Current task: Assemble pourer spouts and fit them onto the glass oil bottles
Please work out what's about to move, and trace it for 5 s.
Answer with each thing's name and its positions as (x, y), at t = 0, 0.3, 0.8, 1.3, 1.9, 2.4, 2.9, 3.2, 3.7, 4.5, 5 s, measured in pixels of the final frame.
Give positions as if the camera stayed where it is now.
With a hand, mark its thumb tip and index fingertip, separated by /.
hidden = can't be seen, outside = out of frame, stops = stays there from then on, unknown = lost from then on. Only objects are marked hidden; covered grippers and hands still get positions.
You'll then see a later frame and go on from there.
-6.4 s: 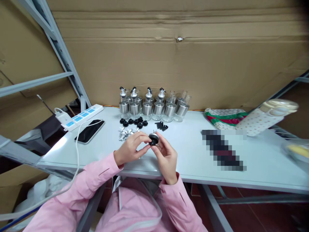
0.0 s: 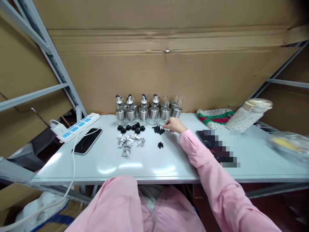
black spout lever: hidden (163, 130) (164, 128) (158, 130) (150, 134) (149, 132) (151, 131) stops
right hand: (164, 127)/(165, 129) (164, 130)/(165, 131) (166, 128)/(167, 128) (154, 127)/(156, 127) (150, 130)/(151, 130) (153, 132)/(150, 127) (152, 129)/(148, 128) (147, 137)/(149, 132) (148, 134)/(150, 133) stops

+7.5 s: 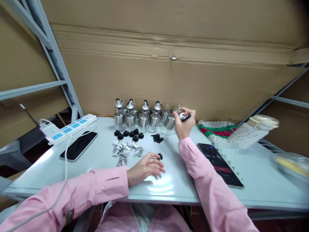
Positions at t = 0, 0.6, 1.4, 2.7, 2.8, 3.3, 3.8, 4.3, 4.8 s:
silver pourer spout: (183, 117) (164, 137) (170, 129) (158, 130) (158, 132) (162, 146) (167, 152) (174, 108) (171, 110)
round black stopper: hidden hidden (165, 131) (156, 137) (156, 139) (160, 153) (164, 158) hidden hidden
black spout lever: (186, 118) (169, 137) (176, 129) (162, 125) (162, 127) (168, 141) (172, 147) (175, 104) (172, 107)
steel-sleeved glass oil bottle: (169, 122) (152, 160) (154, 160) (154, 165) (154, 166) (156, 176) (159, 179) (166, 122) (166, 125)
left hand: (162, 174)/(160, 158) (159, 184)/(161, 172) (160, 186)/(163, 173) (160, 192)/(162, 178) (160, 194)/(162, 180) (161, 205)/(164, 181) (162, 202)/(168, 171) (168, 203)/(168, 194) (164, 185)/(164, 179)
right hand: (175, 113)/(184, 115) (153, 136)/(163, 138) (167, 129)/(172, 128) (160, 135)/(154, 130) (160, 135)/(154, 132) (164, 148)/(157, 146) (170, 150)/(165, 149) (169, 108)/(172, 106) (161, 123)/(162, 118)

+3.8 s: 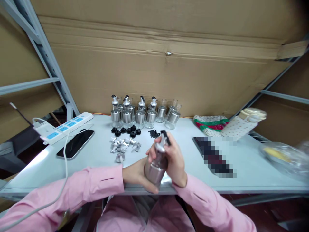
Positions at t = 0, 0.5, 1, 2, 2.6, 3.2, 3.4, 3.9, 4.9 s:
silver pourer spout: (162, 144) (169, 103) (166, 105) stops
round black stopper: (160, 150) hidden hidden (166, 109) stops
black spout lever: (167, 139) (170, 99) (167, 102) stops
steel-sleeved glass oil bottle: (155, 170) (162, 117) (162, 120) stops
silver pourer spout: (137, 147) (137, 147) (137, 147) (146, 139) (152, 150) (152, 155) (152, 153) stops
left hand: (159, 192)/(164, 164) (165, 192)/(165, 184) (160, 176)/(161, 171) (157, 165)/(160, 163) (153, 148)/(158, 160) (158, 161)/(157, 162) (158, 159)/(157, 161) (157, 154)/(157, 161) (155, 158)/(151, 163)
right hand: (165, 142)/(161, 141) (165, 103)/(167, 102) (157, 119)/(158, 113) (150, 144)/(148, 142) (154, 146)/(156, 149) (153, 144)/(153, 146) (157, 147)/(156, 146) (154, 146)/(155, 146) (154, 151)/(154, 145)

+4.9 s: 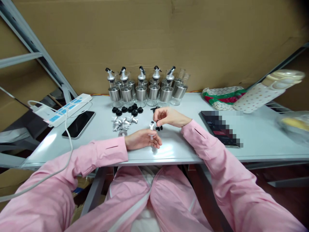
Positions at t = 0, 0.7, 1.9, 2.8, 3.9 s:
left hand: (157, 133)/(153, 139) (149, 122)/(150, 139) (147, 117)/(154, 136) (156, 126)/(157, 128) (152, 124)/(152, 128)
right hand: (155, 127)/(156, 121) (152, 131)/(156, 124) (154, 124)/(148, 124) (152, 119)/(147, 123) (158, 118)/(155, 118)

